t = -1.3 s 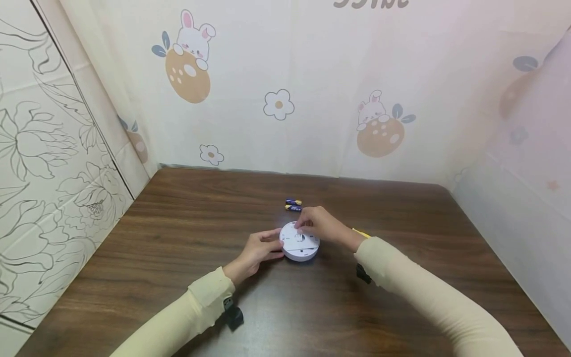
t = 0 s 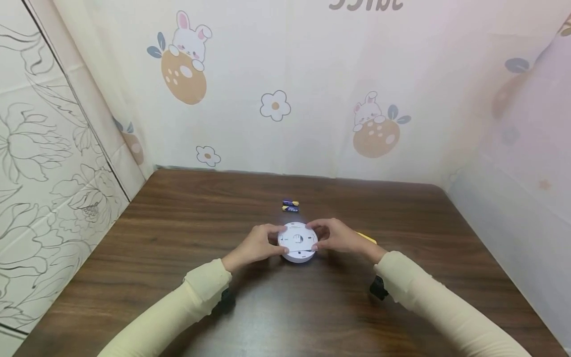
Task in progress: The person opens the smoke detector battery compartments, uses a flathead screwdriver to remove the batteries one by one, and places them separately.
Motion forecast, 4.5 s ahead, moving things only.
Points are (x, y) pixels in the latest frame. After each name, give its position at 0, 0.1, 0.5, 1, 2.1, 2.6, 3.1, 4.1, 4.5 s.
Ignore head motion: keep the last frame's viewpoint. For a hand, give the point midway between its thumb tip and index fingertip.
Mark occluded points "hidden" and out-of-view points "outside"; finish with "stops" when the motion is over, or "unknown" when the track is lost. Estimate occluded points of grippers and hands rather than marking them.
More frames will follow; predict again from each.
round white smoke detector: (298, 245) (298, 245) (298, 245) (298, 245) (298, 245) (296, 244) (296, 243) (296, 230) (298, 231)
left hand: (296, 240) (296, 240) (295, 241) (294, 242) (293, 240) (288, 239) (289, 238) (287, 220) (289, 219)
right hand: (316, 238) (317, 239) (315, 239) (316, 241) (319, 240) (321, 240) (322, 238) (321, 224) (324, 219)

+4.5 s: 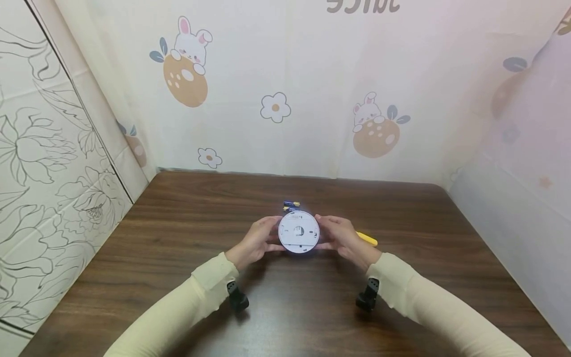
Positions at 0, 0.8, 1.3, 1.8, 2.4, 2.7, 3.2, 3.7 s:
left hand: (289, 219) (288, 219) (287, 223) (288, 226) (288, 225) (289, 228) stops
right hand: (325, 219) (321, 224) (320, 223) (319, 225) (316, 225) (315, 226) stops

